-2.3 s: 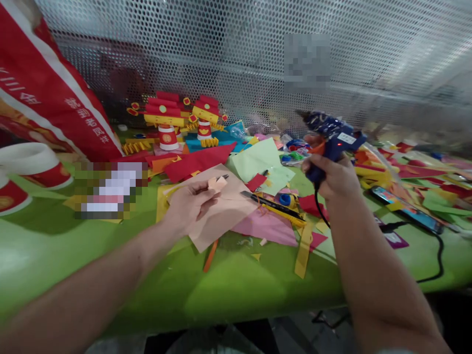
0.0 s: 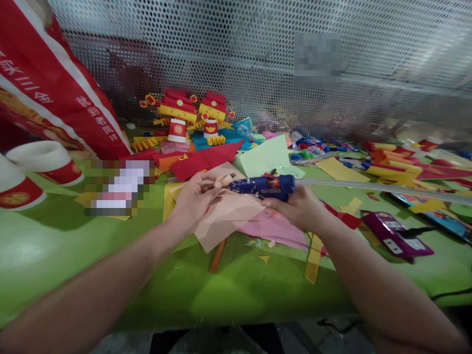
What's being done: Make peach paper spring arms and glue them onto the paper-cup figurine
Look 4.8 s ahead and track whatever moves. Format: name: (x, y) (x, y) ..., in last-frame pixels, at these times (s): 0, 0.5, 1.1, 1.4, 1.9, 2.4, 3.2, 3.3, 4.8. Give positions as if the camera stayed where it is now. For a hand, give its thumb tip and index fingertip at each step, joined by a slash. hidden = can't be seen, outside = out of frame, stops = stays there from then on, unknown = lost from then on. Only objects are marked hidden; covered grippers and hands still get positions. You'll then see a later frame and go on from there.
blue hot glue gun: (267, 185) (276, 179) (270, 185) (268, 187) (268, 187) (317, 149) (295, 176) (301, 179) (301, 179)
peach paper spring: (222, 182) (222, 179) (223, 183) (221, 189) (221, 189) (224, 183) (235, 193) (238, 194) (236, 204)
left hand: (226, 189)/(218, 183) (220, 183)/(218, 187) (225, 191)/(218, 189) (224, 193)/(218, 188) (223, 193)/(217, 188) (220, 191)/(214, 186) (232, 199)/(224, 193) (236, 202)/(226, 195) (238, 206)/(238, 202)
right hand: (257, 203)/(261, 201) (267, 194)/(267, 192) (260, 201)/(261, 197) (258, 203)/(260, 199) (258, 203)/(260, 197) (305, 157)/(301, 173) (289, 173)/(296, 179) (258, 187)/(260, 189) (235, 210)/(238, 205)

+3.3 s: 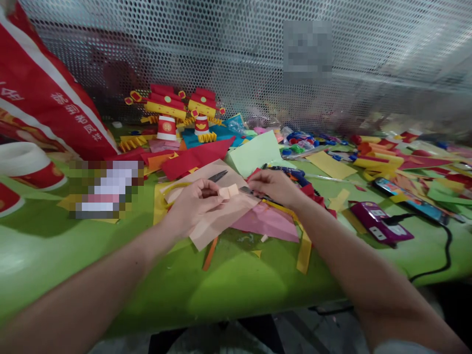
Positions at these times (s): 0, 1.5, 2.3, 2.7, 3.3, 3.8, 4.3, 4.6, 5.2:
peach paper spring: (229, 192) (227, 202) (224, 199) (223, 201) (226, 202) (224, 199) (224, 204) stops
left hand: (226, 200)/(217, 193) (229, 204)/(229, 200) (223, 198)/(223, 193) (223, 198)/(223, 193) (223, 206)/(228, 198) (225, 208)/(227, 198) (224, 209)/(230, 203) stops
right hand: (249, 184)/(251, 186) (226, 207)/(229, 202) (241, 178)/(246, 190) (240, 183)/(250, 202) (237, 194)/(233, 196) (229, 205)/(227, 199) (227, 213)/(226, 211) (227, 213)/(226, 212) (226, 215)/(228, 216)

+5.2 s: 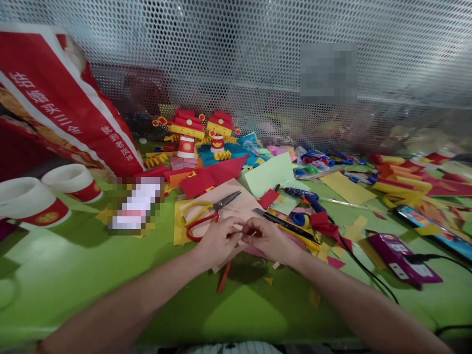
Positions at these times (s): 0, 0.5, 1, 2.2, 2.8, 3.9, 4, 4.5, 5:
peach paper spring: (240, 229) (241, 232) (240, 226) (244, 224) (246, 220) (242, 217) (231, 204) (181, 176) (177, 171)
left hand: (241, 235)/(247, 229) (244, 233)/(245, 227) (247, 231)/(241, 223) (243, 231)/(245, 225) (242, 228)/(246, 217) (237, 222)/(235, 218) (224, 210)/(221, 205) (178, 181)/(175, 180) (171, 176)/(172, 179)
right hand: (243, 238)/(245, 238) (243, 234)/(244, 234) (243, 236)/(240, 229) (247, 231)/(246, 218) (249, 228)/(250, 215) (253, 220)/(252, 209) (257, 215)/(255, 210) (269, 207)/(268, 212) (265, 212)/(264, 216)

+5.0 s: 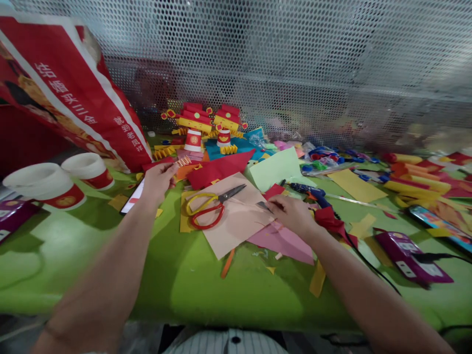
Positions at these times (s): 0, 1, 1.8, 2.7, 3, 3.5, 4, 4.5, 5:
peach paper spring: (184, 161) (191, 183) (191, 186) (187, 187) (182, 184) (181, 185) (235, 215) (242, 214) (243, 211)
left hand: (177, 166)/(178, 169) (182, 186)/(184, 184) (191, 184)/(189, 187) (181, 192)/(191, 188) (177, 189)/(182, 188) (175, 190)/(177, 189) (230, 220)/(239, 216) (236, 223)/(242, 201) (242, 222)/(243, 200)
right hand: (268, 204)/(267, 208) (257, 234)/(250, 225) (256, 230)/(251, 229) (258, 226)/(255, 231) (259, 226)/(257, 231) (254, 231)/(252, 231) (242, 225)/(240, 208) (248, 218)/(249, 212) (249, 215)/(250, 207)

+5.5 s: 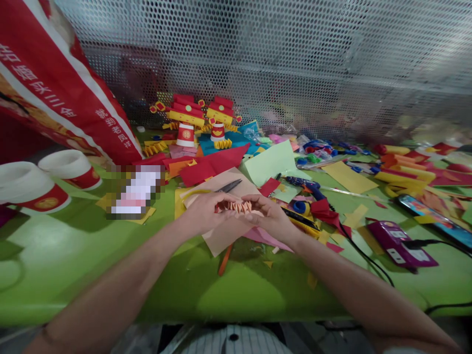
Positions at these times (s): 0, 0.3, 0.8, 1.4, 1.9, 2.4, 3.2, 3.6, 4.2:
peach paper spring: (239, 206) (223, 193) (183, 176) (165, 154) (168, 128) (172, 128) (172, 132) (188, 161) hidden
peach paper sheet: (228, 223) (228, 223) (228, 223) (228, 223) (228, 223) (228, 223) (228, 223) (228, 223) (231, 205)
left hand: (233, 211)/(237, 203) (219, 199)/(219, 195) (180, 181)/(179, 179) (161, 155)/(156, 155) (163, 129)/(159, 125) (168, 129)/(164, 126) (169, 132)/(163, 126) (181, 161)/(181, 157) (215, 194)/(214, 178)
right hand: (243, 216)/(241, 200) (247, 220)/(242, 203) (251, 223)/(245, 214) (249, 224)/(244, 217) (250, 218)/(246, 214) (249, 218)/(244, 214) (251, 224)/(244, 217) (248, 230)/(244, 230) (247, 217)/(239, 217)

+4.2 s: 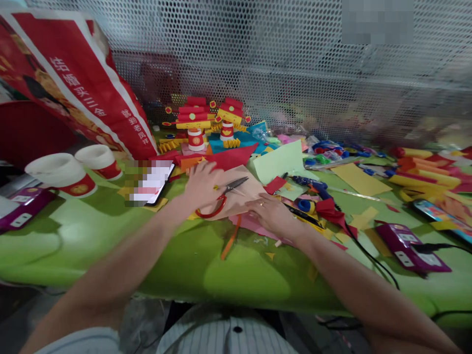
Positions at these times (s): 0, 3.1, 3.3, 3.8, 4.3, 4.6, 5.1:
peach paper sheet: (236, 197) (264, 208) (245, 203) (230, 204) (231, 202) (232, 196) (231, 195)
red and yellow handled scissors: (223, 192) (179, 184) stops
left hand: (221, 188)/(221, 173) (221, 190)/(233, 184) (210, 177)/(218, 183) (199, 185)/(213, 190) (206, 193)/(217, 195) (235, 227)/(230, 225) (236, 228)/(235, 226)

